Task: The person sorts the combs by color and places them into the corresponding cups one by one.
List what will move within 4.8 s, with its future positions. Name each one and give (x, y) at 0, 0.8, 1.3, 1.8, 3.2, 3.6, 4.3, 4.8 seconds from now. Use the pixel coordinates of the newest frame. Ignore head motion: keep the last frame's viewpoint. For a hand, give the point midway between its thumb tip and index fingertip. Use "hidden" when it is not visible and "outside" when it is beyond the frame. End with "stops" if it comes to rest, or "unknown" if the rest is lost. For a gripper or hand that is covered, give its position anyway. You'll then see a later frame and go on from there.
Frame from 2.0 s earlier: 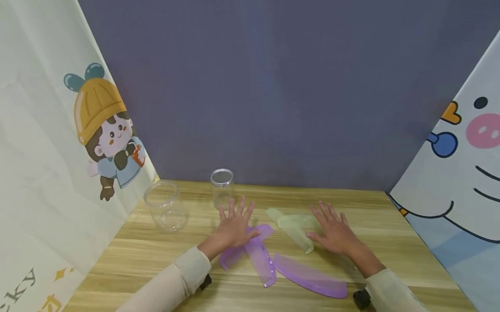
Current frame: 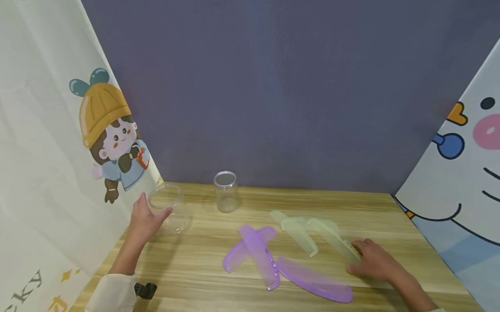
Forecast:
pale green comb: (337, 239) (337, 239) (340, 236) (341, 232) (337, 224) (327, 220) (302, 214) (278, 207)
right hand: (354, 258) (357, 257) (360, 252) (364, 246) (363, 229) (353, 224) (329, 215) (305, 206)

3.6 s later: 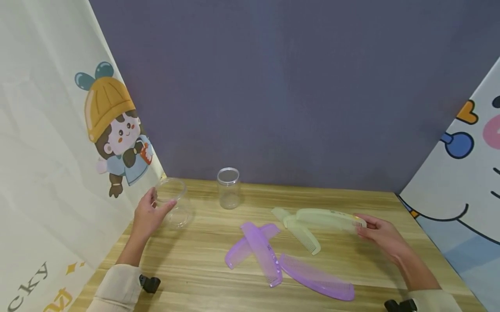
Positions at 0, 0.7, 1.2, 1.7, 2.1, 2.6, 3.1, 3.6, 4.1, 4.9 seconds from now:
pale green comb: (331, 218) (305, 212) (282, 204) (264, 197) (248, 190) (227, 184) (210, 182) (198, 184) (189, 185) (175, 199)
right hand: (357, 222) (333, 213) (308, 204) (289, 195) (273, 189) (253, 183) (234, 181) (219, 181) (208, 177) (231, 187)

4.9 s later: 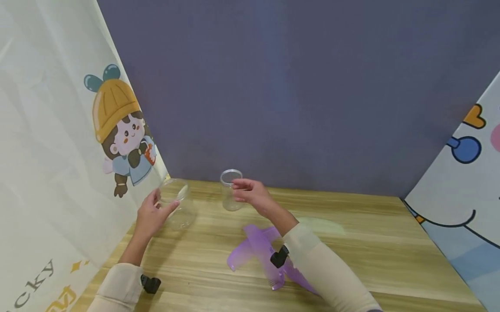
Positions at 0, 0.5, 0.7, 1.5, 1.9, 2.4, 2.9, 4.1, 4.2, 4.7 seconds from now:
right hand: (234, 189) (265, 192) (277, 195) (310, 211) (323, 220) (335, 229) (337, 232) (337, 224) stops

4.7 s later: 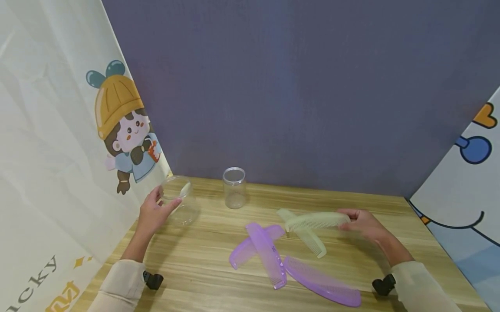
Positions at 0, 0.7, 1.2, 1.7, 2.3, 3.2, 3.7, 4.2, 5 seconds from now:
pale green comb: (317, 220) (308, 213) (298, 209) (286, 205) (274, 197) (252, 183) (236, 177) (218, 175) (196, 177)
right hand: (340, 220) (332, 213) (321, 208) (309, 204) (298, 196) (276, 181) (259, 175) (240, 172) (214, 168)

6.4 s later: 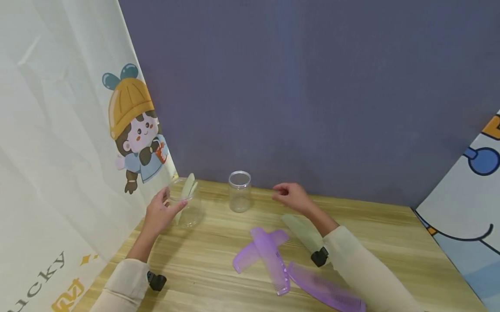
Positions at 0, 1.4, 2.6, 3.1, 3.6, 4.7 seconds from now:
pale green comb: (305, 236) (305, 236) (304, 245) (304, 239) (308, 237) (307, 224)
right hand: (275, 194) (319, 247) (330, 264) (333, 259) (334, 250) (331, 226)

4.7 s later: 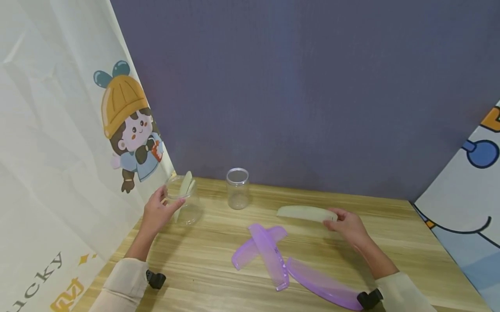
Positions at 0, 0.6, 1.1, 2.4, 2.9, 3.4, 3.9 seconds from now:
pale green comb: (307, 213) (300, 206) (294, 204) (261, 184) (244, 180) (224, 177) (212, 177)
right hand: (328, 217) (323, 208) (317, 206) (286, 185) (268, 179) (249, 176) (232, 176)

